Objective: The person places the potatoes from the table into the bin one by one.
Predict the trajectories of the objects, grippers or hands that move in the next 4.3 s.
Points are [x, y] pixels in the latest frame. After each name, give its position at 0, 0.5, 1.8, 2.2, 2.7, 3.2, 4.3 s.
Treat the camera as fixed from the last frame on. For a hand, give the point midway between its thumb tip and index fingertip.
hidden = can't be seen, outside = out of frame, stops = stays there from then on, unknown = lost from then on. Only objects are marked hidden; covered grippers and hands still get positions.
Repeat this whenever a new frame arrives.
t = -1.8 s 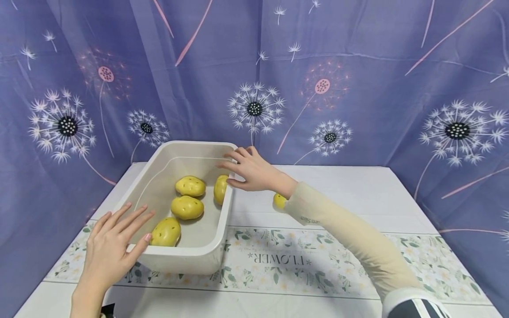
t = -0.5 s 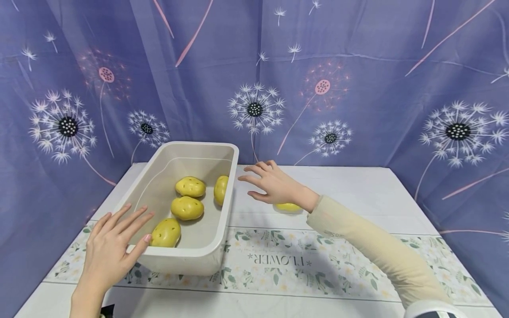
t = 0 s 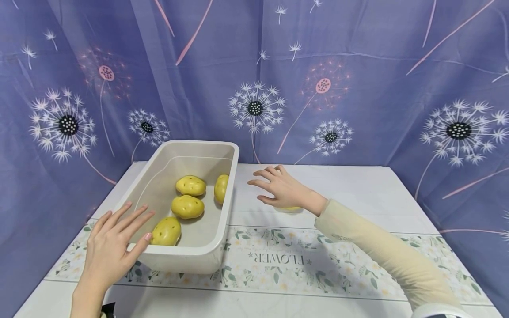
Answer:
right hand: [255, 190] [262, 194] [276, 200] [279, 200] stops

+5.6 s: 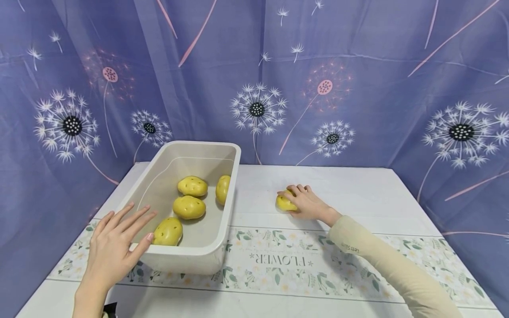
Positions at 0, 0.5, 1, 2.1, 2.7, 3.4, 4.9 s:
yellow potato: [289, 201] [287, 199] [285, 195] [280, 185] [277, 180] [269, 175] [245, 164]
right hand: [285, 203] [284, 201] [282, 197] [277, 189] [274, 184] [266, 179] [242, 168]

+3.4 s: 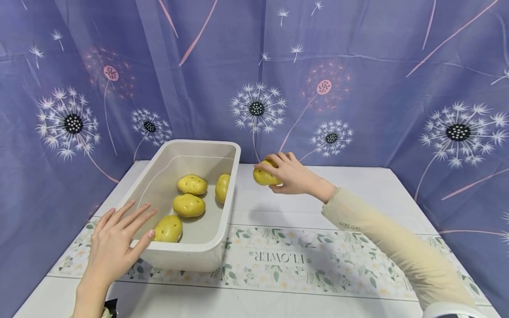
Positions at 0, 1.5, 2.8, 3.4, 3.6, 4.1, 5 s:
yellow potato: [268, 173] [244, 162] [226, 162] [215, 159] [211, 157] [209, 154] [205, 154]
right hand: [265, 177] [242, 167] [224, 166] [213, 163] [210, 161] [207, 157] [203, 156]

